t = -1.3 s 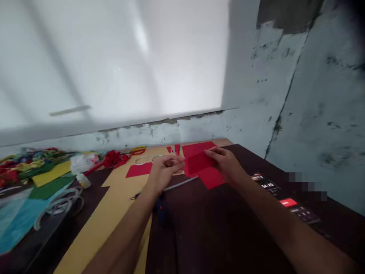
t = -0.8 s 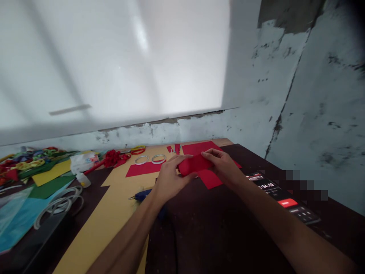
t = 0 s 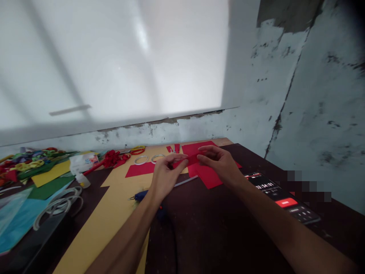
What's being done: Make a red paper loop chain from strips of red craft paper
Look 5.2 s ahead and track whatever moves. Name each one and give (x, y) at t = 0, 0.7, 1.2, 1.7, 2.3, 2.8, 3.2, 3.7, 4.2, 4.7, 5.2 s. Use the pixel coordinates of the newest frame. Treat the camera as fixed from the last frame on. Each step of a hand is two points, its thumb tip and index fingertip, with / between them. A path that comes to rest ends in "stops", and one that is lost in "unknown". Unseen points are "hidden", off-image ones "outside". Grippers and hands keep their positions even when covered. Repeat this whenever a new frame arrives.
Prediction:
red craft paper strip: (192, 159) (192, 160) (193, 160) (192, 167) (192, 194) (195, 193) (199, 191) (193, 193) stops
left hand: (187, 160)/(188, 157) (186, 160)/(189, 158) (187, 161)/(189, 159) (187, 168)/(188, 166) (185, 192)/(190, 193) (184, 194)/(192, 195) (207, 204)/(200, 198) (211, 208)/(201, 196) stops
right hand: (199, 157)/(199, 151) (200, 156)/(200, 155) (200, 156)/(200, 155) (198, 164)/(198, 164) (205, 190)/(202, 190) (205, 190)/(201, 190) (208, 190)/(201, 192) (215, 180)/(205, 181) (210, 187)/(204, 189) (210, 187)/(204, 189) (206, 181)/(200, 181)

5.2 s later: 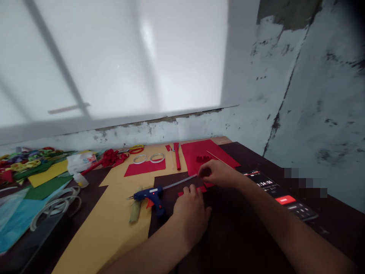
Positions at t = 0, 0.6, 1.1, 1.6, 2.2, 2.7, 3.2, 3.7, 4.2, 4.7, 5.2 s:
left hand: (211, 207)/(201, 193) (209, 208)/(197, 198) (201, 206)/(190, 206) (186, 199)/(179, 203) (190, 192)/(187, 194) (184, 190)/(186, 193) (183, 190)/(184, 193) (184, 191)/(183, 192) (183, 192)/(182, 191) (177, 192)/(181, 193) (180, 193)/(189, 194)
right hand: (205, 179)/(199, 179) (198, 191)/(198, 189) (207, 192)/(199, 189) (212, 189)/(199, 189) (199, 192)/(198, 192) (199, 188)/(197, 189) (199, 188)/(197, 188) stops

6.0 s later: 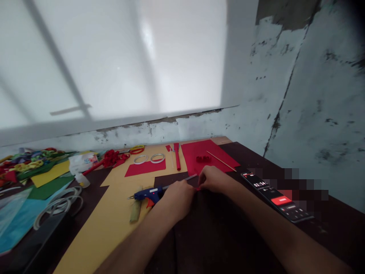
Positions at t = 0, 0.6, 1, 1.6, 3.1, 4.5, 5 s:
red craft paper strip: (196, 190) (196, 189) (194, 190) (199, 188) (190, 170) (190, 155) (189, 156)
left hand: (187, 199)/(194, 200) (186, 198)/(194, 197) (183, 198)/(187, 199) (196, 198)/(197, 196) (184, 172)/(187, 170) (184, 158)/(184, 159) (183, 158)/(182, 154)
right hand: (203, 189)/(199, 187) (204, 189)/(201, 186) (205, 189)/(202, 187) (210, 185)/(205, 184) (197, 169)/(193, 170) (197, 156)/(195, 150) (198, 156)/(196, 150)

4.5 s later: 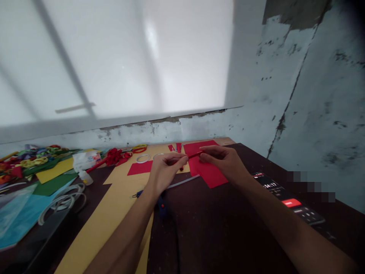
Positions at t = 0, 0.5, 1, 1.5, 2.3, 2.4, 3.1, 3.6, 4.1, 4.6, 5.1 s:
left hand: (188, 158)/(188, 158) (188, 157)/(186, 153) (189, 159)/(187, 153) (190, 162)/(191, 157) (189, 158)/(189, 158) (191, 159)/(191, 161) (194, 163)/(195, 164) (194, 163)/(195, 163) (195, 163)/(197, 163) (194, 160)/(194, 163) (193, 161)/(192, 163)
right hand: (202, 156)/(200, 150) (202, 156)/(200, 150) (201, 158)/(201, 155) (203, 157)/(200, 156) (202, 155)/(200, 155) (200, 157)/(198, 158) (196, 165)/(194, 160) (198, 161)/(195, 158) (197, 161)/(196, 162) (209, 149)/(207, 151) (211, 146)/(207, 151)

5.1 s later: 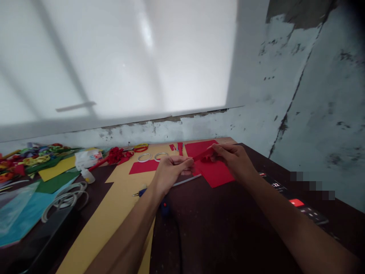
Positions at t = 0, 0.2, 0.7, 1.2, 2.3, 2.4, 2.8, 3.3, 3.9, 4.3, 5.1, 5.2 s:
red craft paper strip: (202, 154) (203, 151) (210, 149) (202, 153) (201, 158) (199, 160) (199, 162) (194, 170) (198, 160) (202, 157) (201, 159) (200, 161)
left hand: (195, 160)/(194, 163) (195, 159)/(195, 160) (204, 162)/(205, 165) (197, 163)/(197, 166) (199, 166)/(197, 169) (198, 166)/(197, 170) (198, 166)/(198, 172) (199, 166)/(201, 173) (199, 164)/(199, 170) (199, 164)/(199, 169) (199, 165)/(199, 172) (199, 165)/(199, 172)
right hand: (213, 145)/(209, 150) (208, 150)/(207, 156) (205, 153)/(207, 162) (228, 136)/(225, 139) (201, 157)/(204, 170) (202, 155)/(205, 169) (204, 153)/(201, 167) (201, 157)/(201, 164) (203, 156)/(205, 165) (204, 154)/(207, 165) stops

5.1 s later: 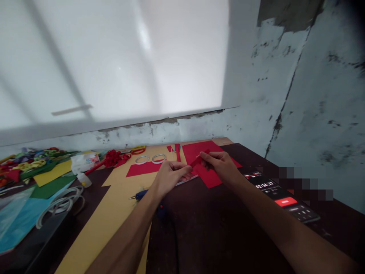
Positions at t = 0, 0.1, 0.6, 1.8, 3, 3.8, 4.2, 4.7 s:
red craft paper strip: (196, 161) (195, 163) (192, 164) (191, 164) (193, 170) stops
left hand: (194, 167)/(195, 173) (194, 166)/(195, 174) (189, 169)/(191, 172) (193, 160)/(202, 162) (184, 168)/(186, 162) (190, 164)/(198, 177) (189, 165)/(193, 159) (188, 169)/(189, 159)
right hand: (200, 153)/(202, 164) (200, 153)/(200, 165) (206, 147)/(197, 160) (191, 164)/(192, 177) (191, 166)/(195, 177) (190, 165)/(197, 180) stops

